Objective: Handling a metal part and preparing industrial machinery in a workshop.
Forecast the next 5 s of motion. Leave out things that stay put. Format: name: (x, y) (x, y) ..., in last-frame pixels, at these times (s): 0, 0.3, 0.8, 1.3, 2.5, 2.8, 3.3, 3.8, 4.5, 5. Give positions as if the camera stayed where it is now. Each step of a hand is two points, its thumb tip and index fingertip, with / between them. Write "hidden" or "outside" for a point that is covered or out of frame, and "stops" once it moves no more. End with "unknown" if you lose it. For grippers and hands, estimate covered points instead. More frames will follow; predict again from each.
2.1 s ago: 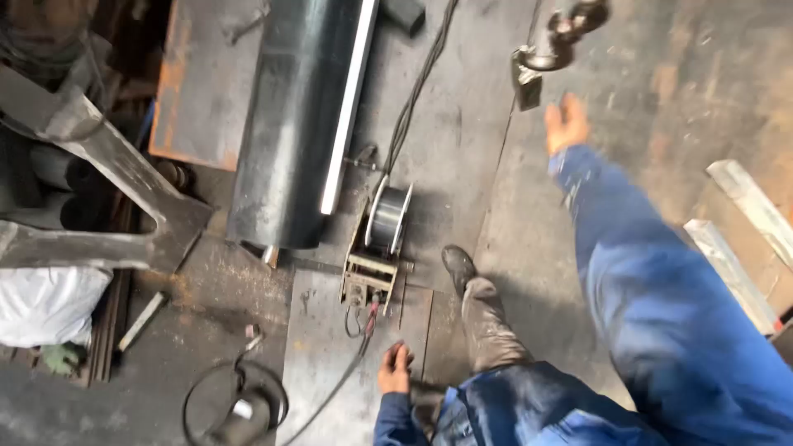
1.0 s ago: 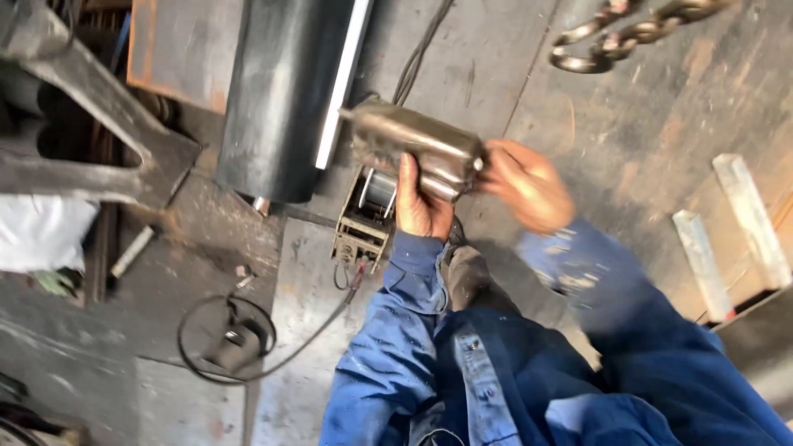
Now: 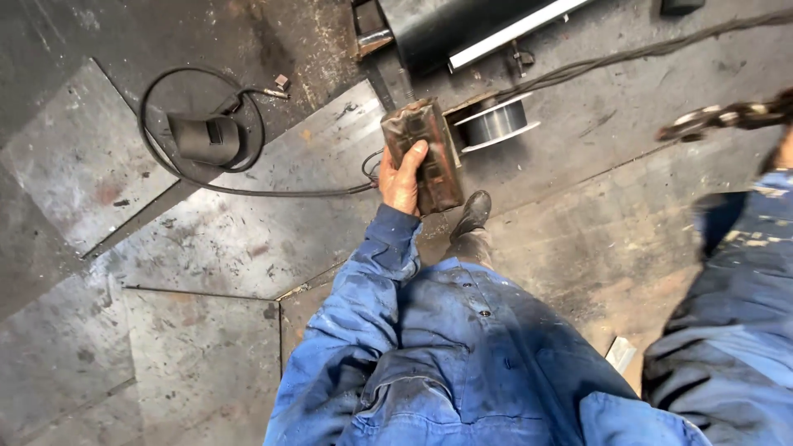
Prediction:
plastic-wrapped crane remote control: (423, 155) (359, 187) (355, 187) (351, 191) (365, 210) (369, 204) (354, 242) (383, 249) (382, 256) (380, 266)
lifting chain with hooks: (731, 116) (666, 124) (644, 162) (629, 178) (618, 210) (582, 211) (554, 212) (546, 179) (542, 182) (537, 162)
left hand: (419, 147)/(415, 129) (343, 183)/(340, 164) (328, 192)/(328, 175) (333, 195)/(331, 177) (355, 210)/(358, 192) (357, 210)/(356, 190) (350, 231)/(348, 218) (380, 225)/(378, 220) (377, 225)/(374, 223) (374, 235)/(372, 233)
right hand: (756, 85)/(788, 65) (690, 114)/(727, 99) (621, 162)/(646, 155) (563, 183)/(576, 175) (520, 224)/(531, 217) (506, 228)/(515, 219) (479, 215)/(487, 204) (478, 169)/(484, 158) (481, 168)/(482, 165) (485, 152)/(494, 142)

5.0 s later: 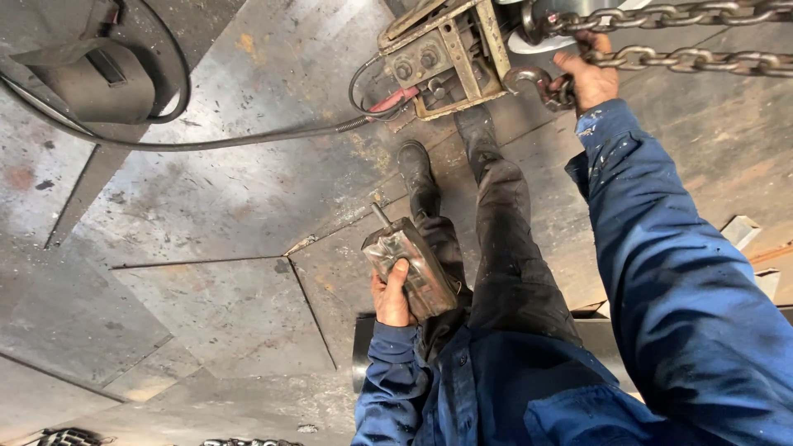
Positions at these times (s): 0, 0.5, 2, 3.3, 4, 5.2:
plastic-wrapped crane remote control: (410, 269) (414, 268) (397, 290) (409, 342) (415, 330) (401, 323)
lifting chain with hooks: (638, 43) (638, 34) (649, 41) (694, 57) outside outside
welding wire feeder with spool: (458, 52) (458, 52) (458, 52) (458, 52) (458, 52) (730, 148)
left hand: (401, 260)/(394, 244) (404, 267)/(397, 248) (377, 285)/(379, 264) (373, 335)/(386, 316) (375, 326)/(388, 293) (359, 309)/(383, 283)
right hand: (561, 55)/(577, 28) (582, 30)/(575, 33) (510, 75)/(513, 65) (633, 54)/(629, 39) (714, 62)/(706, 52) outside

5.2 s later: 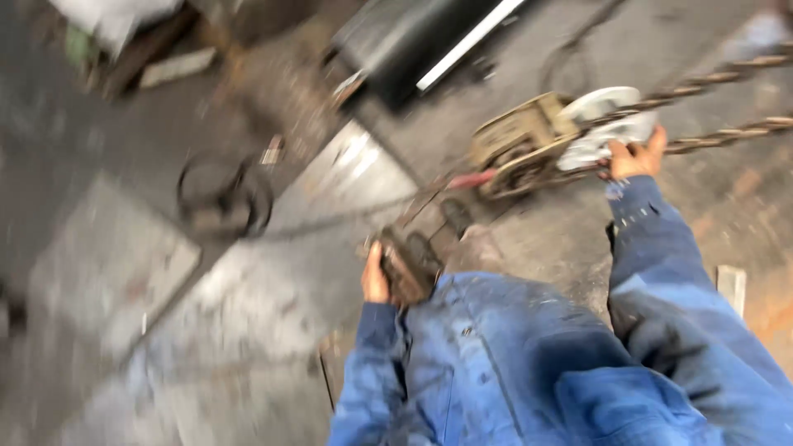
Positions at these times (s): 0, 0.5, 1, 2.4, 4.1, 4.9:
plastic-wrapped crane remote control: (403, 266) (381, 280) (335, 317) (256, 237) (281, 255) (394, 232)
welding wire feeder with spool: (551, 142) (787, 105) stops
handheld welding mask: (221, 213) (221, 213) (221, 213) (234, 219) (276, 233) (460, 245)
welding torch with coiled cable: (226, 195) (226, 195) (226, 195) (271, 202) (345, 288) (519, 362)
left hand: (374, 246)/(389, 243) (354, 270)/(368, 262) (299, 320)/(315, 302) (238, 235)/(253, 233) (273, 258)/(275, 254) (410, 239)/(416, 229)
right hand: (612, 144)/(652, 124) (526, 239)/(523, 228) (474, 183)/(474, 174) (293, 238)/(289, 226) (349, 267)/(360, 235) (446, 286)/(456, 284)

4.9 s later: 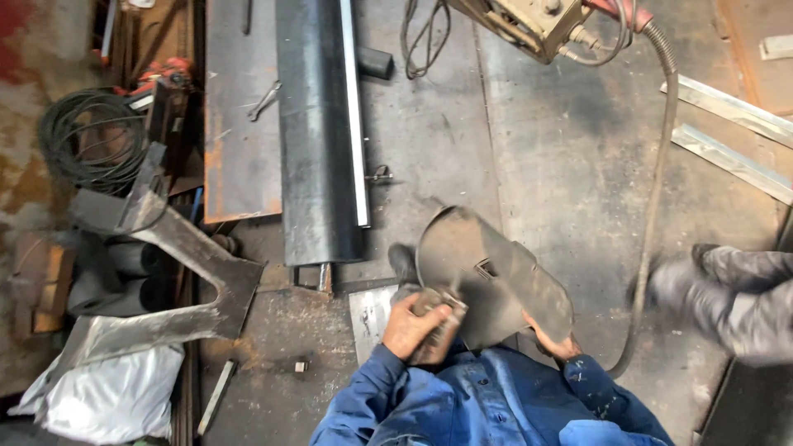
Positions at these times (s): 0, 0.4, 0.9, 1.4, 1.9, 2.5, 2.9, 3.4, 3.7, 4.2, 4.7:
plastic-wrapped crane remote control: (435, 325) (352, 216) (340, 147) (317, 159) (327, 123) (342, 113) (337, 111) (344, 118) (343, 122) (364, 132) (398, 154)
handheld welding mask: (489, 275) (518, 230) (509, 200) (463, 204) (443, 191) (432, 169) (436, 175) (442, 188) (441, 196) (467, 228) (489, 255)
welding torch with coiled cable: (642, 297) (485, 286) (456, 225) (572, 202) (558, 171) (548, 117) (555, 135) (551, 175) (552, 239) (596, 388) outside
left hand: (449, 316)/(446, 305) (339, 194)/(353, 199) (323, 124)/(333, 125) (300, 141)/(310, 144) (321, 121)/(321, 113) (334, 108)/(336, 100) (327, 105)/(332, 98) (342, 122)/(338, 110) (339, 126)/(338, 114) (361, 136)/(363, 120) (391, 156)/(403, 138)
right hand: (524, 312)/(529, 301) (539, 300)/(547, 320) (523, 292)/(533, 279) (499, 299)/(504, 288) (486, 243)/(495, 236) (481, 202)/(494, 200) (478, 221)/(492, 222) (486, 244)/(501, 248) (484, 247)/(500, 253) (473, 303)/(486, 316) (490, 313)/(493, 330)

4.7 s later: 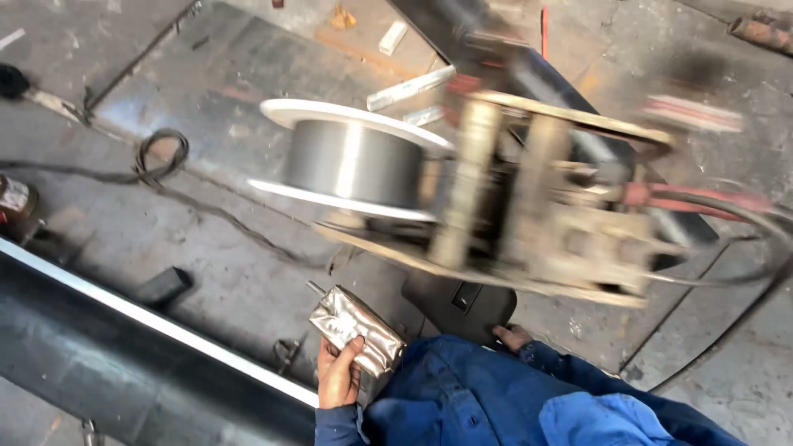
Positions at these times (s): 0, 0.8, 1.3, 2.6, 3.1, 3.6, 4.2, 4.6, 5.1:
plastic-wrapped crane remote control: (357, 332) (215, 341) (135, 257) outside outside outside outside outside outside
handheld welding mask: (461, 301) (332, 209) outside outside outside outside outside outside outside
welding torch with coiled cable: (725, 328) (398, 279) (205, 118) outside outside outside outside outside outside
left hand: (357, 341)/(342, 318) (215, 347)/(204, 331) (134, 261)/(116, 257) outside outside outside outside outside outside
right hand: (492, 326)/(504, 331) (385, 222)/(396, 233) (223, 52)/(225, 67) outside outside outside outside outside outside

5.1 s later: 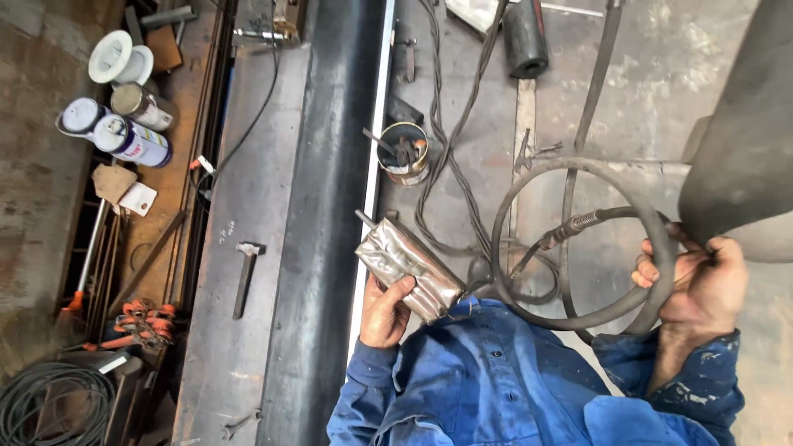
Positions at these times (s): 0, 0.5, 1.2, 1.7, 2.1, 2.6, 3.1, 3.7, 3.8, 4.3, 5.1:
plastic-wrapped crane remote control: (410, 269) (451, 199) (471, 167) (479, 168) (496, 139) outside outside outside outside outside outside
handheld welding mask: (746, 136) (750, 130) (785, 133) outside outside outside outside outside outside outside outside
welding torch with coiled cable: (582, 244) (597, 214) (624, 214) (611, 208) (632, 195) (698, 99) outside outside outside outside outside
left hand: (408, 281)/(396, 247) (454, 210)/(438, 179) (471, 176)/(462, 150) (480, 176)/(471, 148) (494, 146)/(489, 126) (574, 2)/outside outside outside outside outside outside
right hand: (710, 238)/(672, 240) (709, 202)/(673, 204) (740, 214)/(703, 214) (718, 206)/(686, 203) (735, 185)/(701, 189) outside/(782, 93) outside outside outside outside outside

